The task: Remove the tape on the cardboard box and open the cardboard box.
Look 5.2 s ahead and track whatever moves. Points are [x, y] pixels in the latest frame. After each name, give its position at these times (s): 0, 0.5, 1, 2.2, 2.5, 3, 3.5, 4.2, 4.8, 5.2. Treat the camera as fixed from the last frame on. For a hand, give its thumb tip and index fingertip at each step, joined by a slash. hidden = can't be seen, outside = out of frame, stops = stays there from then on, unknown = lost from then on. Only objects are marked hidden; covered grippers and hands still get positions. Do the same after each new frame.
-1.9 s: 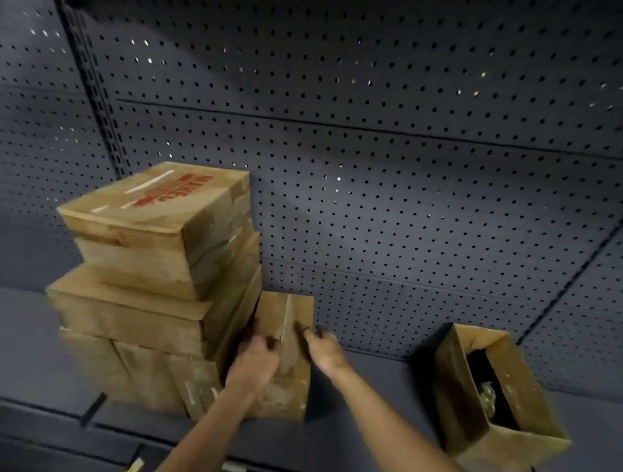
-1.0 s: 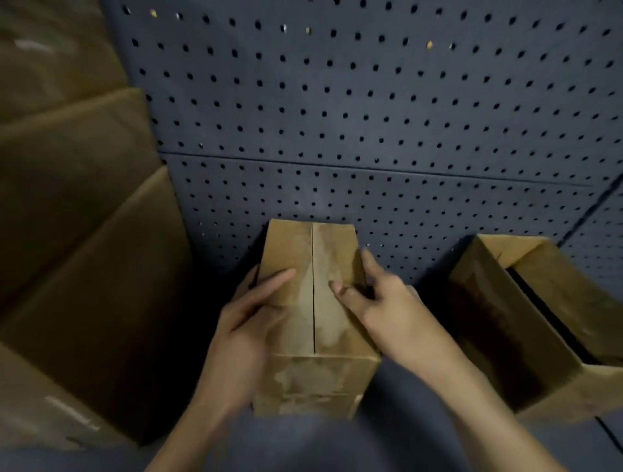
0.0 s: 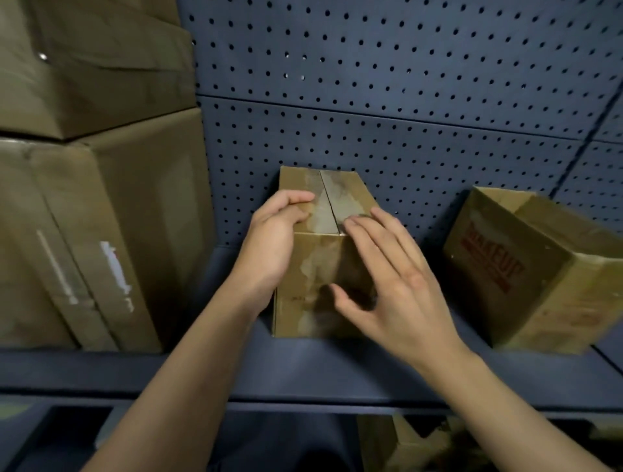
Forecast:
left hand: [299, 209]/[320, 198] [297, 205]/[312, 200] [296, 213]/[312, 205] [290, 213]/[308, 206] [292, 212]/[309, 206] [293, 213]/[308, 205] [289, 214]/[309, 205] [291, 211]/[309, 203] [289, 213]/[310, 204] [286, 213]/[307, 204]
right hand: [334, 279]/[351, 220] [314, 272]/[351, 226] [321, 276]/[353, 226] [315, 277]/[348, 229] [326, 278]/[349, 226] [311, 275]/[348, 228] [336, 279]/[352, 227] [316, 273]/[347, 230] [314, 284]/[339, 264] [312, 278]/[319, 280]

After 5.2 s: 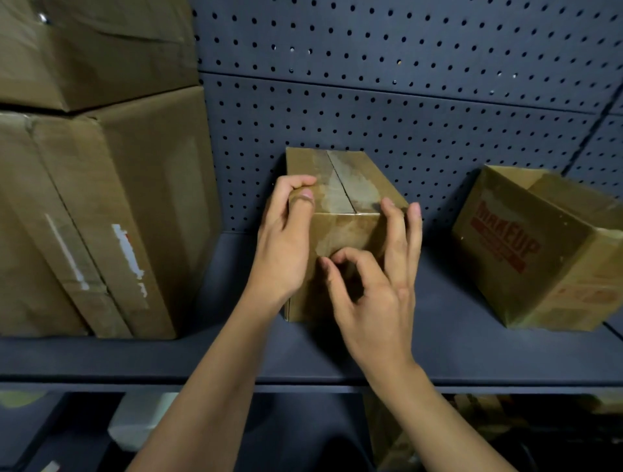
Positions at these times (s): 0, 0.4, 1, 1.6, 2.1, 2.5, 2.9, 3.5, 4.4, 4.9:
small brown cardboard box: [337, 232] [337, 233] [340, 233] [341, 235] [342, 236] [342, 236] [346, 238] [349, 237] [355, 232] [358, 228]
strip of clear packing tape: [340, 182] [340, 182] [340, 182] [343, 184] [342, 184] [342, 183] [369, 183] [354, 181] [358, 165] [371, 158]
left hand: [300, 192]/[321, 183] [299, 191]/[319, 182] [300, 191]/[320, 181] [303, 187]/[321, 182] [301, 188]/[321, 181] [302, 188]/[322, 182] [305, 193]/[326, 183] [356, 203]/[325, 185] [369, 204]/[325, 192] [368, 214]/[329, 195]
right hand: [327, 258]/[334, 260] [336, 257]/[340, 259] [326, 270]/[350, 256] [380, 244]/[383, 250] [383, 257]/[385, 214] [381, 235]/[382, 236] [403, 177]/[410, 185] [371, 154]/[366, 189] [398, 113]/[380, 121] [409, 83]/[394, 102]

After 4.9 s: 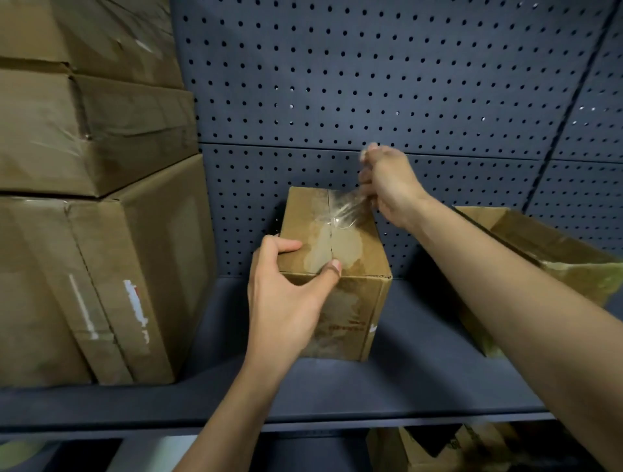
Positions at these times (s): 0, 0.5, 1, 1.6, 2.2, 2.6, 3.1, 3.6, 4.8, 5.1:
small brown cardboard box: [333, 272] [333, 273] [338, 269] [344, 261] [339, 268] [333, 276] [327, 288] [330, 283] stops
strip of clear packing tape: [348, 207] [341, 208] [344, 186] [352, 164] [357, 161] [363, 155] [350, 175] [340, 193] [353, 203] [374, 179]
left hand: [340, 261]/[308, 246] [340, 263]/[309, 250] [347, 273]/[310, 252] [362, 278]/[272, 187] [352, 276]/[310, 211] [348, 292]/[300, 219] [340, 312]/[280, 234] [341, 324]/[277, 244] [321, 225]/[301, 195] [313, 229]/[293, 194]
right hand: [372, 148]/[360, 164] [326, 221]/[330, 216] [364, 161]/[358, 169] [360, 112]/[358, 131] [350, 158]/[352, 149] [372, 134]/[377, 127] [367, 159]/[369, 144] [350, 150]/[344, 150] [350, 168]/[328, 166] [392, 133]/[370, 129]

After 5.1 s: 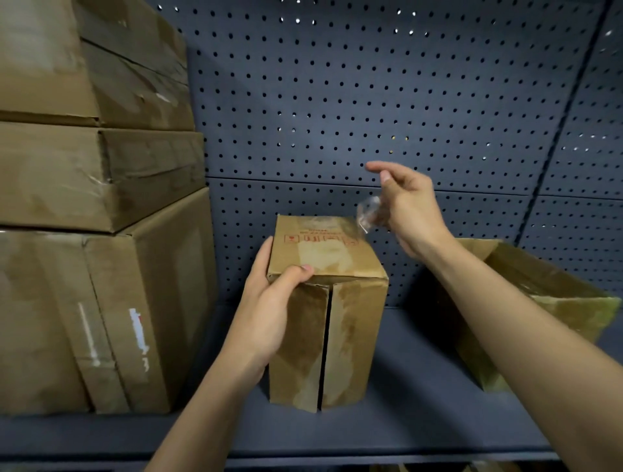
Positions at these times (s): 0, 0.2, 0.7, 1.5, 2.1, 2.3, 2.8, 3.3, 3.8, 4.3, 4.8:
small brown cardboard box: [326, 311] [329, 309] [334, 290] [333, 287] [350, 310] [351, 310] [348, 313] [345, 314] [343, 312] [333, 310] [331, 310]
strip of clear packing tape: [368, 213] [370, 223] [387, 218] hidden hidden hidden hidden hidden hidden hidden hidden
strip of clear packing tape: hidden hidden [322, 204] [327, 228] [352, 255] [350, 254] [350, 257] [346, 268] [344, 259] [334, 282] [332, 283]
left hand: [309, 262]/[291, 229] [310, 267]/[292, 232] [327, 280]/[284, 228] [331, 308]/[264, 230] [351, 328]/[291, 252] [352, 327]/[294, 254] [350, 331]/[295, 255] [349, 332]/[291, 258] [345, 330]/[291, 259] [344, 343]/[285, 262] [337, 344]/[305, 277]
right hand: [383, 173]/[363, 169] [358, 186]/[362, 191] [352, 212]/[359, 215] [381, 211]/[386, 240] [375, 240]/[375, 214] [347, 288]/[353, 221] [338, 285]/[349, 230] [332, 304]/[347, 267] [338, 285]/[341, 279] [336, 321]/[344, 315] [333, 318]/[340, 307]

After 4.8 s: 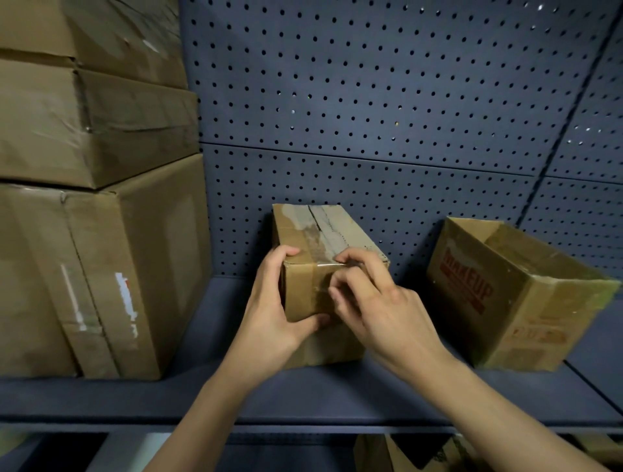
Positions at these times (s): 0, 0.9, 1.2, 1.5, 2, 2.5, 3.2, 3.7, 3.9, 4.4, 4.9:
small brown cardboard box: [327, 283] [327, 285] [328, 284] [328, 285] [330, 285] [331, 283] [334, 282] [348, 270] [348, 270] [348, 269] [347, 277]
strip of clear packing tape: [329, 255] [337, 249] [337, 245] [339, 245] [340, 227] [343, 221] [334, 222] [364, 195] [371, 181] [356, 204] [368, 195]
left hand: [332, 318]/[301, 248] [332, 321]/[302, 248] [331, 319]/[302, 247] [331, 319]/[303, 247] [328, 320]/[303, 249] [329, 320]/[302, 251] [330, 324]/[304, 254] [332, 338]/[309, 276] [333, 335]/[311, 274] [343, 332]/[315, 271] [336, 248]/[305, 199]
right hand: [329, 290]/[337, 280] [354, 248]/[360, 252] [356, 221]/[341, 223] [349, 212]/[339, 245] [351, 191]/[346, 209] [336, 189]/[325, 196] [308, 241]/[311, 213] [366, 150]/[368, 169] [342, 170]/[352, 174] [332, 214]/[354, 215] [347, 190]/[365, 198]

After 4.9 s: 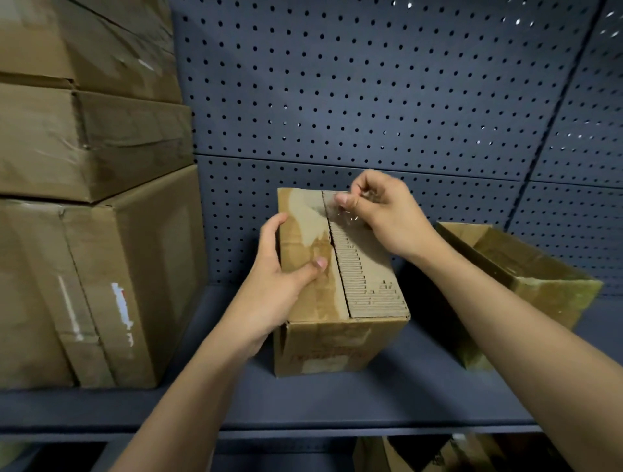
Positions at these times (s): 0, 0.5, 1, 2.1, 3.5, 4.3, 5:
small brown cardboard box: [338, 282] [339, 280] [339, 271] [314, 284] [316, 283] [319, 283] [346, 285]
strip of clear packing tape: [356, 202] [345, 185] [363, 171] [340, 210] [316, 225] [355, 194] [471, 200]
left hand: [326, 254]/[296, 208] [326, 266]/[299, 210] [326, 285]/[285, 214] [331, 271]/[303, 228] [332, 274]/[302, 230] [335, 269]/[306, 223] [362, 270]/[336, 221]
right hand: [336, 198]/[354, 206] [365, 161]/[373, 173] [400, 137]/[400, 154] [352, 146]/[355, 173] [317, 223]/[327, 224] [364, 183]/[339, 178] [451, 204]/[480, 195]

